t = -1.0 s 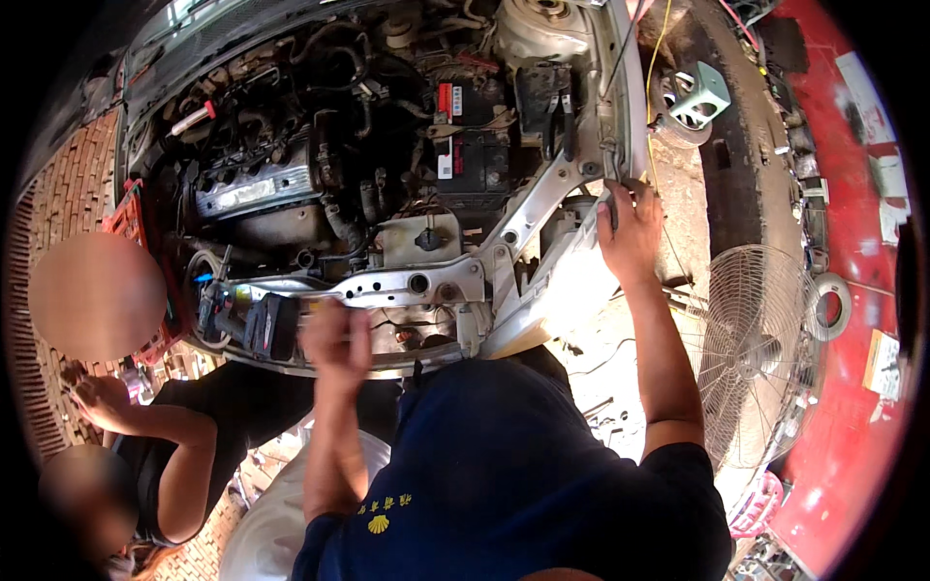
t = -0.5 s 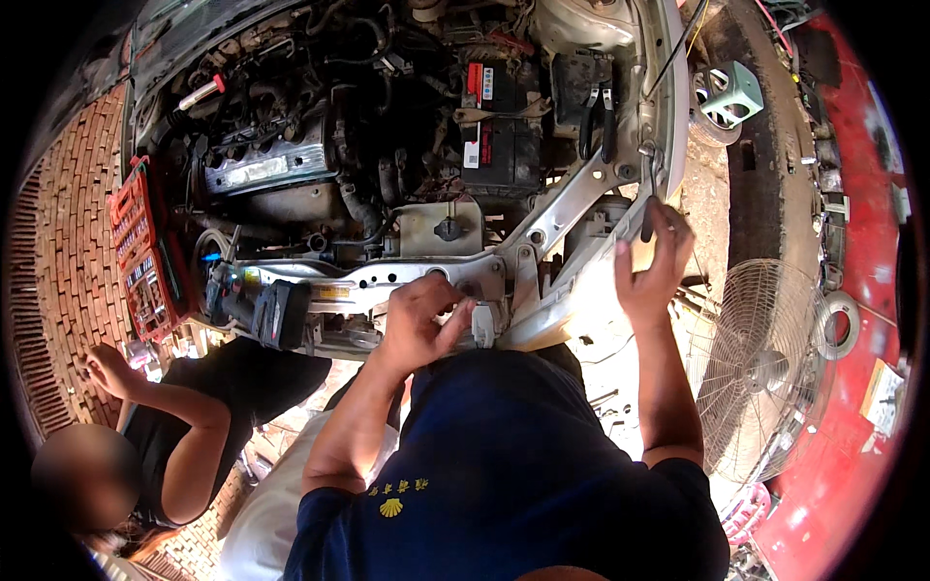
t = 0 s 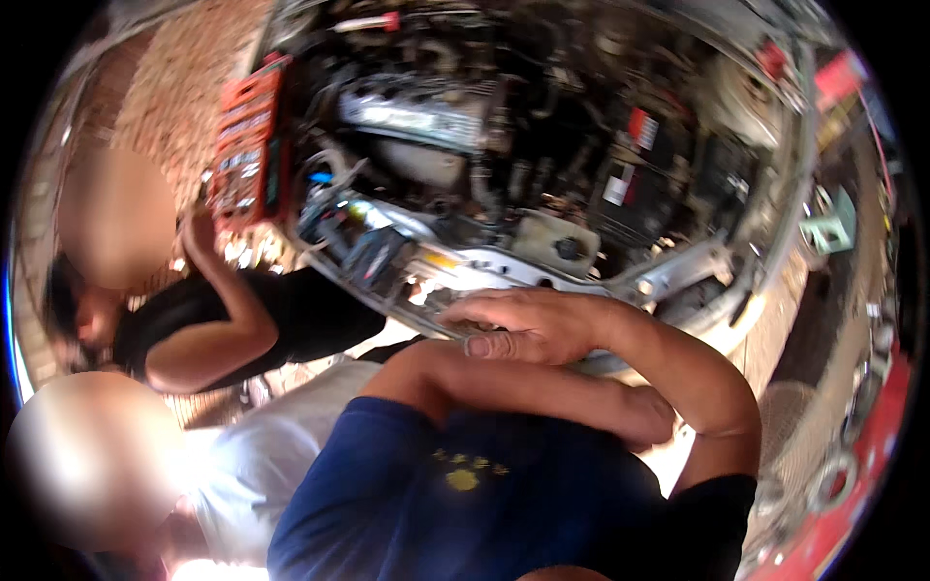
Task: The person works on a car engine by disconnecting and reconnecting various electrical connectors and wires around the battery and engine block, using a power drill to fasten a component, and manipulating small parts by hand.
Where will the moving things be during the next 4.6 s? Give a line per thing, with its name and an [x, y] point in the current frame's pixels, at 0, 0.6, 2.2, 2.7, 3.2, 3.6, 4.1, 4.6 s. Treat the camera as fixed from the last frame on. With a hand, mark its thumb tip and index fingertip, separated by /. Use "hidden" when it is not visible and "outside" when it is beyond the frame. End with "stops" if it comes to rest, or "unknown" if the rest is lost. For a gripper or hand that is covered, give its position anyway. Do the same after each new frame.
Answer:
left hand: [652, 441]/[646, 437] [638, 387]/[635, 383] [596, 249]/[597, 238] [559, 255]/[561, 243] [547, 247]/[547, 240] [542, 229]/[533, 218] [559, 205]/[546, 189] [564, 195]/[563, 181]
right hand: [474, 350]/[451, 316] [430, 352]/[446, 350] [654, 330]/[662, 332] [643, 331]/[653, 332] [638, 331]/[650, 333] [617, 400]/[626, 403] [522, 450]/[519, 451] [499, 444]/[493, 442]

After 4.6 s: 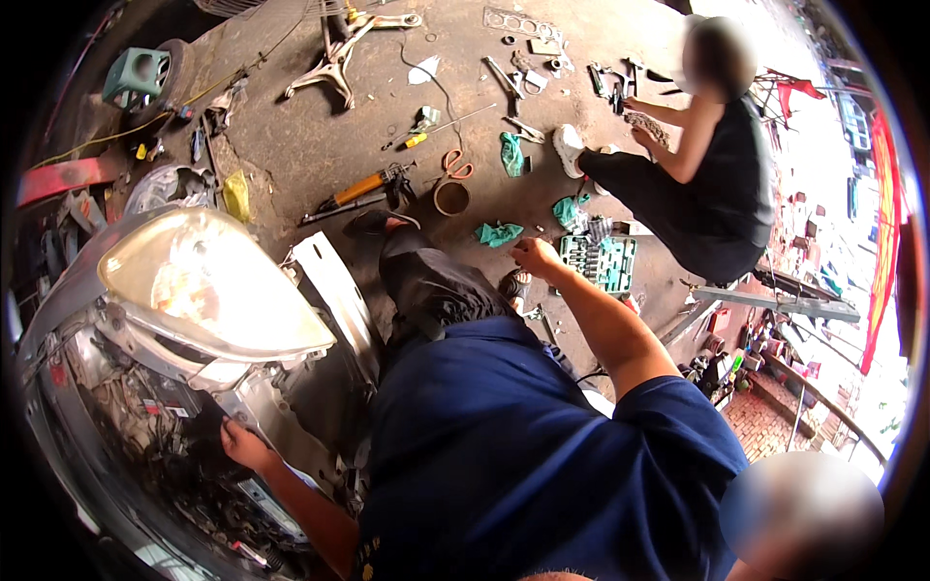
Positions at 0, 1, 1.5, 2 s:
left hand: [224, 417]/[223, 414] [227, 402]/[228, 399] [233, 394]/[231, 393] [124, 412]/[118, 419]
right hand: [510, 253]/[517, 255] [634, 131]/[661, 100] [612, 60]/[620, 56] [103, 375]/[91, 368]

